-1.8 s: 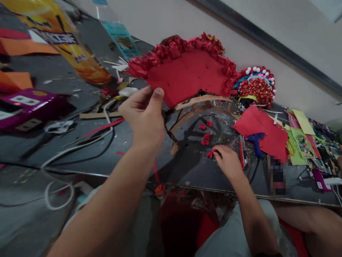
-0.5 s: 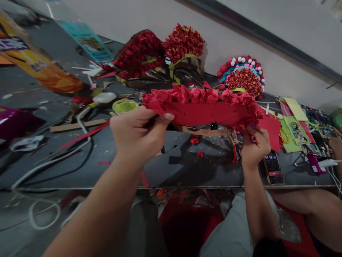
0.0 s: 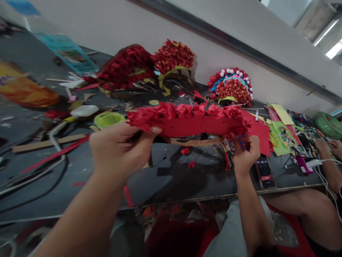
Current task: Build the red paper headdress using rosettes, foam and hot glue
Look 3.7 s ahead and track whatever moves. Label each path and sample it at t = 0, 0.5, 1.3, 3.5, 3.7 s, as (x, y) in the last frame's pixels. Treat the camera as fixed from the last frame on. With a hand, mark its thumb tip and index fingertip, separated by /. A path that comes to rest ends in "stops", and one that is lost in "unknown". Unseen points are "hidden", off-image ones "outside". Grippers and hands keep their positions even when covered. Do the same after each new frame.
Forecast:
red paper headdress: (190, 124) (186, 123) (186, 124) (162, 96) (161, 95)
left hand: (157, 127)/(158, 132) (159, 126)/(158, 129) (156, 125)/(152, 132) (137, 111)/(135, 116) (136, 110)/(133, 115)
right hand: (235, 135)/(240, 143) (234, 135)/(246, 137) (233, 138)/(236, 144) (234, 245)/outside (229, 234)/outside

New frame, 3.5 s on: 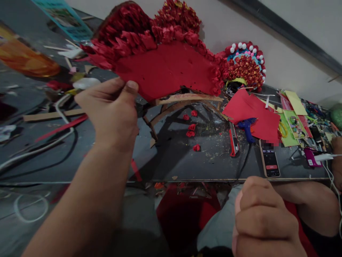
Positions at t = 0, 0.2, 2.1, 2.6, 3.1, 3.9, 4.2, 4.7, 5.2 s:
red paper headdress: (163, 69) (162, 69) hidden (156, 68) (159, 67) (165, 66) (170, 68) stops
blue hot glue gun: (247, 127) (247, 127) (247, 127) (247, 127) (247, 127) (253, 117) (234, 121) stops
right hand: (241, 241)/outside (236, 227)/(237, 256) (254, 124)/(255, 123) (255, 123)/(254, 124) (250, 125)/(252, 124) (251, 127)/(242, 130) (235, 134)/(225, 130) (233, 134)/(223, 132) (233, 134)/(226, 130)

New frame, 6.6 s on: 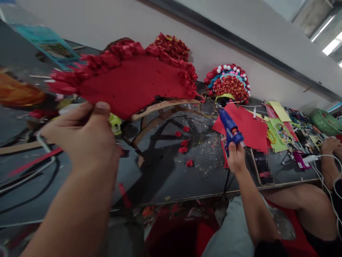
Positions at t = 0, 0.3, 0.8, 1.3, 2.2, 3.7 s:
red paper headdress: (134, 81) (128, 79) (134, 80) (166, 95) (191, 115) (198, 122)
blue hot glue gun: (231, 128) (244, 128) (237, 135) stops
red paper rosette: (190, 163) (190, 163) (189, 163) (214, 138) hidden hidden
left hand: (104, 103)/(99, 108) (98, 93)/(92, 109) (101, 96)/(97, 101) (135, 108)/(128, 103) (157, 127)/(144, 145) (161, 132)/(165, 136)
right hand: (231, 142)/(225, 134) (243, 132)/(245, 129) (193, 161)/(192, 157) (215, 140)/(215, 139) (230, 133)/(230, 132) (232, 131)/(230, 130)

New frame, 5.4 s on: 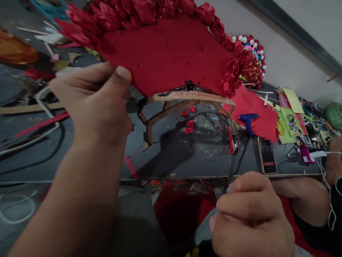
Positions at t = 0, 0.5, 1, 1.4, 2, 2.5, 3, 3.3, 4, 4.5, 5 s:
red paper headdress: (163, 54) (157, 52) (162, 58) (180, 73) (188, 78) (187, 80) (187, 80) (186, 79) (185, 78) (186, 79) (175, 66)
blue hot glue gun: (248, 121) (248, 121) (248, 121) (249, 120) (267, 118) (244, 117) (243, 117) (242, 117) (240, 117) (235, 117) (254, 116)
left hand: (126, 67)/(126, 86) (123, 66)/(124, 86) (128, 71)/(124, 71) (142, 77)/(137, 77) (150, 82)/(142, 79) (152, 85)/(148, 81) (150, 85)/(146, 80) (150, 84)/(149, 82) (150, 84)/(149, 95) (151, 86)/(149, 89) (134, 71)/(134, 76)

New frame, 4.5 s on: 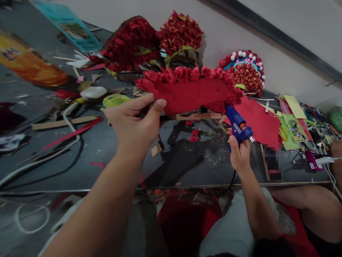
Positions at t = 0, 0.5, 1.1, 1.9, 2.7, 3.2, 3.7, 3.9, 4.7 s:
red paper headdress: (192, 93) (182, 82) (167, 72) (198, 95) (206, 110) (203, 111) (210, 109) (207, 103) (177, 87)
blue hot glue gun: (238, 126) (256, 123) (246, 127) hidden hidden hidden hidden hidden (248, 126)
red paper rosette: (194, 139) (194, 139) (192, 139) (244, 119) hidden hidden hidden hidden hidden
left hand: (162, 102)/(160, 104) (149, 90)/(148, 94) (135, 86)/(132, 80) (164, 103)/(161, 115) (170, 113)/(160, 132) (167, 115)/(154, 137) (182, 116)/(170, 131) (181, 112)/(175, 119) (144, 90)/(141, 87)
right hand: (230, 138)/(227, 136) (251, 127)/(254, 126) (197, 141)/(192, 137) (245, 123)/(246, 116) (247, 118)/(243, 118) (248, 118)/(244, 119) (247, 116)/(245, 114) (248, 116)/(243, 110) (246, 131)/(250, 131)

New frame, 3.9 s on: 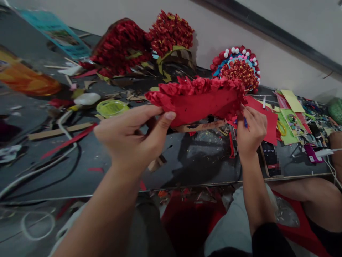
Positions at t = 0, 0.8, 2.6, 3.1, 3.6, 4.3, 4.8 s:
red paper headdress: (199, 102) (168, 87) (177, 90) (178, 90) (171, 84) (169, 82) (174, 85)
blue hot glue gun: hidden (245, 122) hidden (222, 125) (269, 118) (227, 129) (227, 129)
left hand: (172, 113)/(167, 120) (134, 93)/(132, 90) (142, 97)/(145, 95) (145, 99)/(147, 98) (138, 92)/(141, 95) (138, 94)/(142, 94) (141, 96)/(144, 95)
right hand: (242, 113)/(237, 107) (244, 128)/(248, 127) unknown

